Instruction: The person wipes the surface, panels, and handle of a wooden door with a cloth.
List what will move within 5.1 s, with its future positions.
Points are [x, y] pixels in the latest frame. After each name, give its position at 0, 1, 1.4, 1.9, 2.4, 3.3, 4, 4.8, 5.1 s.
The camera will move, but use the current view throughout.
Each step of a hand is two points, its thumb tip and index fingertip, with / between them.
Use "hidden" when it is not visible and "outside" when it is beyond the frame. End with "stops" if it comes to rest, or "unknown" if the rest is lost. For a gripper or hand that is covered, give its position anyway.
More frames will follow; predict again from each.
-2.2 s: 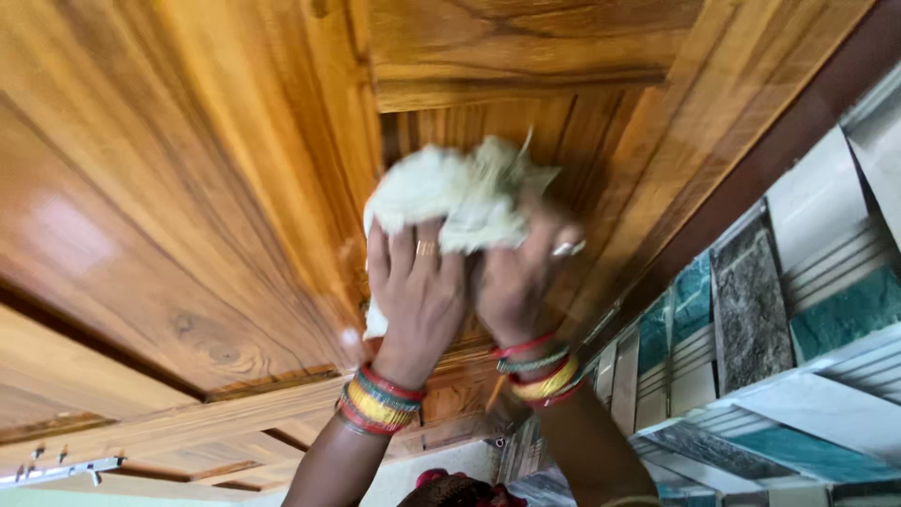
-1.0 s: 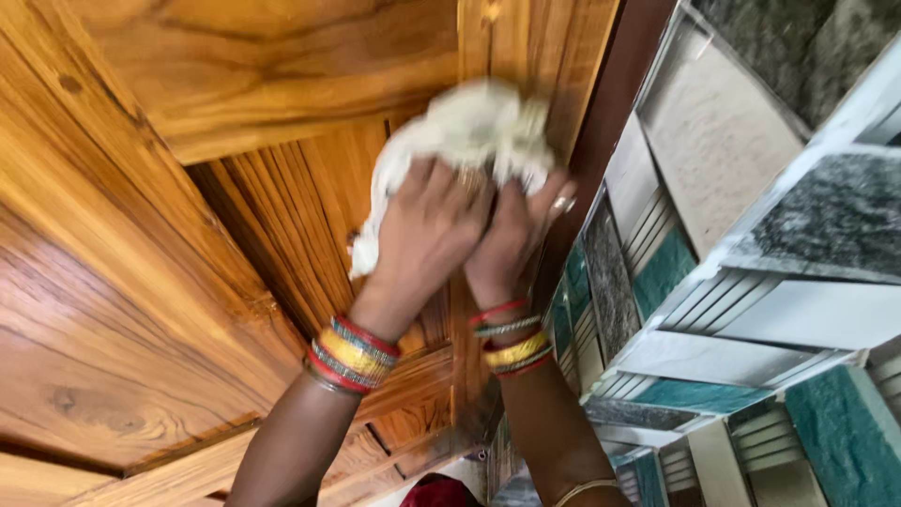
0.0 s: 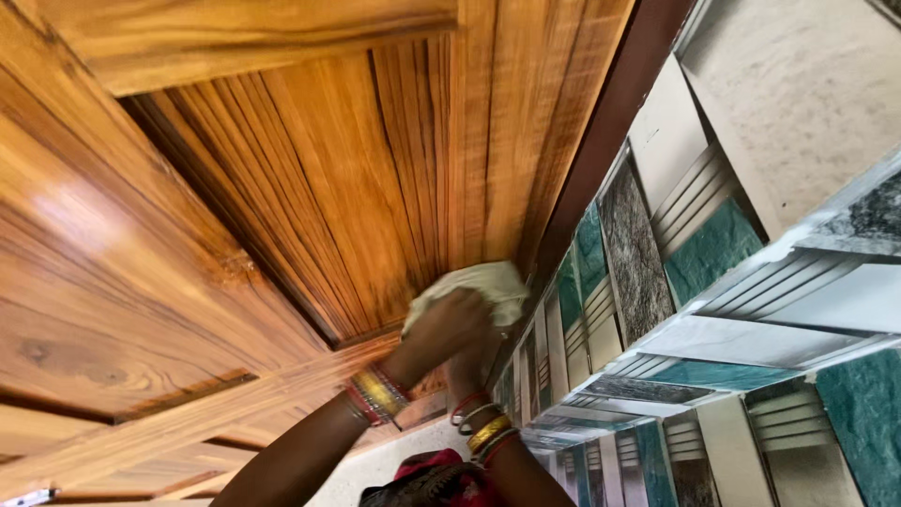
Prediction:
off-white cloth: [472, 292] [262, 139] [315, 326] [237, 350] [81, 338] [100, 186] outside outside outside
left hand: [474, 324]/[472, 313] [275, 215]/[265, 167] [326, 353]/[329, 326] [245, 372]/[230, 345] [100, 358]/[59, 330] [118, 219]/[95, 188] outside outside outside
right hand: [470, 294]/[473, 290] [362, 209]/[344, 181] [336, 321]/[340, 298] [257, 363]/[243, 341] [99, 391]/[104, 383] [91, 191]/[101, 191] outside outside outside

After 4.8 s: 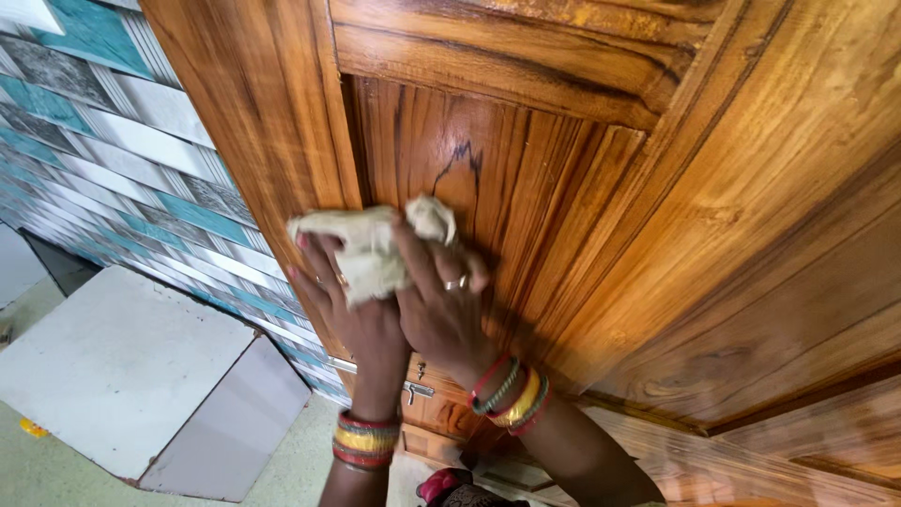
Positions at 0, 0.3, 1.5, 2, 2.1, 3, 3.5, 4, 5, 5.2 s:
off-white cloth: [372, 246] [443, 287] [435, 394] [467, 397] [501, 404] [539, 429] [645, 451] [691, 448] [683, 470] [761, 474]
left hand: [395, 268]/[363, 230] [426, 322]/[400, 287] [413, 409]/[411, 391] [436, 430]/[447, 405] [458, 426]/[471, 406] [527, 455]/[543, 433] [626, 474]/[648, 460] [685, 481]/[695, 459] [657, 492]/[681, 473] [723, 504]/[753, 487]
right hand: [407, 279]/[415, 264] [445, 310]/[449, 297] [465, 419]/[476, 403] [476, 406]/[484, 396] [509, 413]/[517, 407] [561, 425]/[558, 419] [654, 455]/[651, 447] [688, 466]/[692, 472] [705, 491]/[745, 488] [779, 506]/[798, 503]

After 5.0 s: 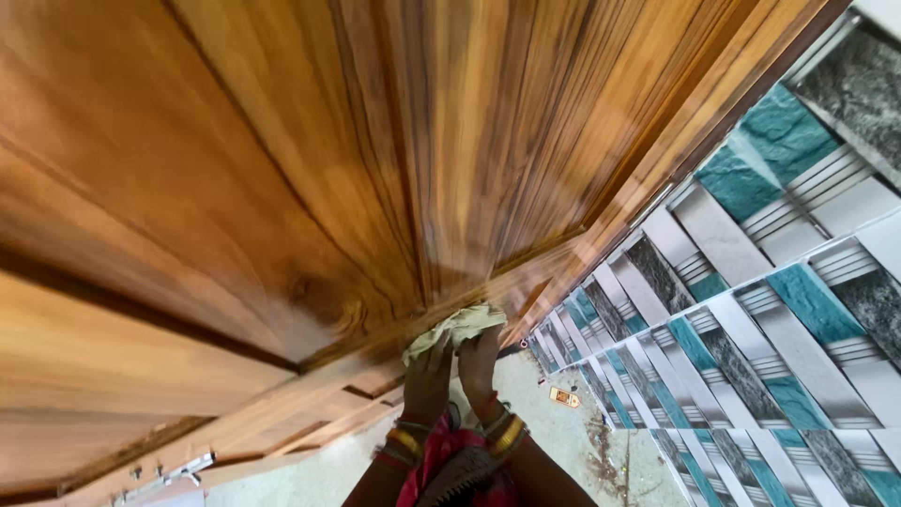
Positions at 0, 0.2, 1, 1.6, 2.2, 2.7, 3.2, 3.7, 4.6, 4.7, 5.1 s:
off-white cloth: [455, 328] [498, 290] [560, 266] [575, 261] [583, 266] [493, 306] [514, 275] [548, 257] [590, 219] [596, 232] [588, 172]
left hand: [449, 360]/[453, 334] [487, 333]/[495, 306] [561, 294]/[562, 275] [583, 273]/[587, 258] [594, 266]/[594, 255] [492, 320]/[485, 318] [489, 307]/[482, 301] [542, 285]/[530, 277] [587, 237]/[575, 227] [591, 249]/[574, 238] [574, 193]/[561, 179]
right hand: [476, 331]/[499, 305] [519, 303]/[528, 290] [582, 259]/[587, 248] [616, 243]/[607, 239] [594, 254]/[601, 250] [521, 300]/[531, 293] [539, 281]/[543, 266] [568, 256]/[571, 246] [615, 234]/[624, 213] [614, 236]/[619, 214] [615, 189]/[604, 186]

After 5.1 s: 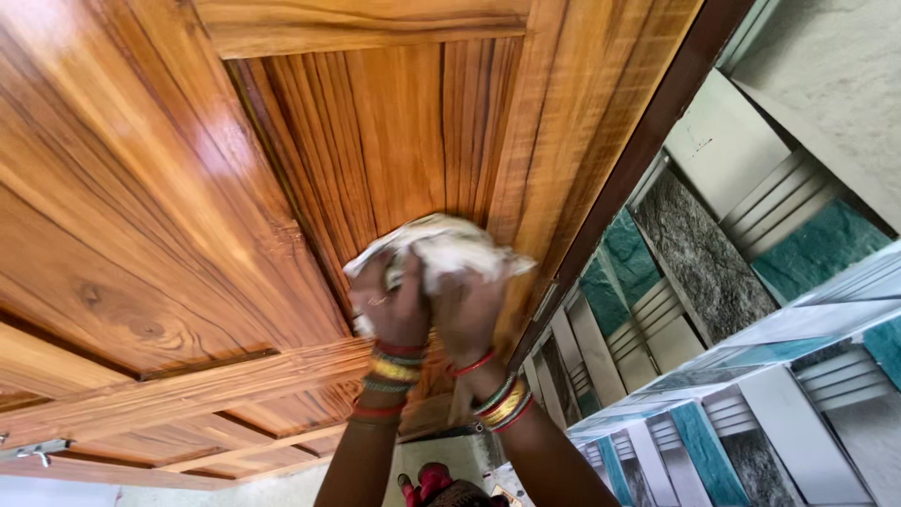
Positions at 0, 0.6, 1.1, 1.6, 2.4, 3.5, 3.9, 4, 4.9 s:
off-white cloth: [439, 252] [365, 197] [398, 128] [542, 181] [369, 152] [229, 284] [135, 351] [183, 337] outside
left hand: [429, 270]/[413, 253] [364, 249]/[344, 232] [388, 175]/[366, 148] [498, 218]/[508, 191] [333, 235]/[324, 205] [186, 299]/[182, 283] [129, 357]/[132, 340] [152, 359]/[148, 342] [9, 357]/outside
right hand: [456, 274]/[454, 269] [377, 239]/[383, 226] [421, 180]/[432, 143] [548, 195]/[572, 173] [364, 209]/[368, 193] [223, 290]/[224, 273] [125, 355]/[110, 337] [174, 342]/[160, 329] [5, 355]/[20, 335]

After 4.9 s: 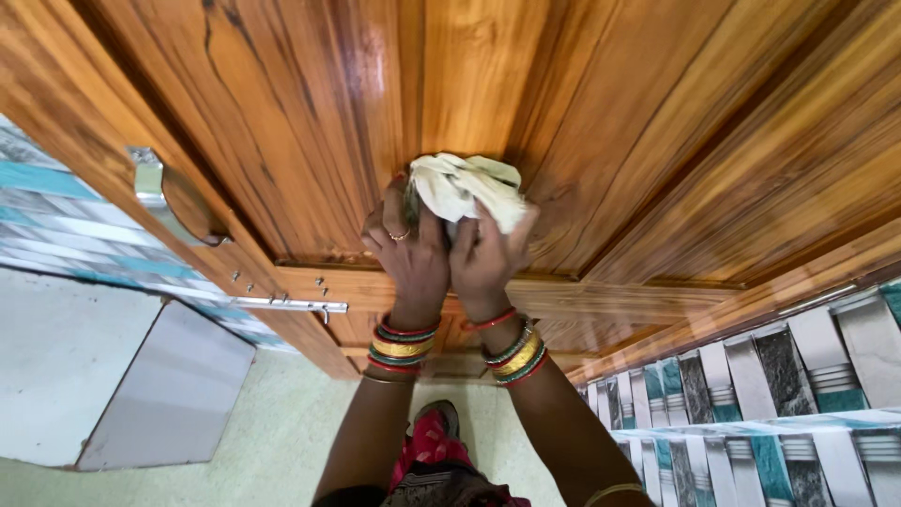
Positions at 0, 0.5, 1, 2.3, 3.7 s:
off-white cloth: [465, 190] [345, 276] [328, 311] [349, 331] [403, 359]
left hand: [447, 227]/[418, 202] [313, 288]/[306, 275] [305, 318]/[304, 308] [321, 335]/[318, 326] [403, 352]/[396, 344]
right hand: [470, 225]/[479, 211] [351, 292]/[369, 274] [342, 326]/[346, 313] [351, 338]/[367, 332] [414, 362]/[414, 354]

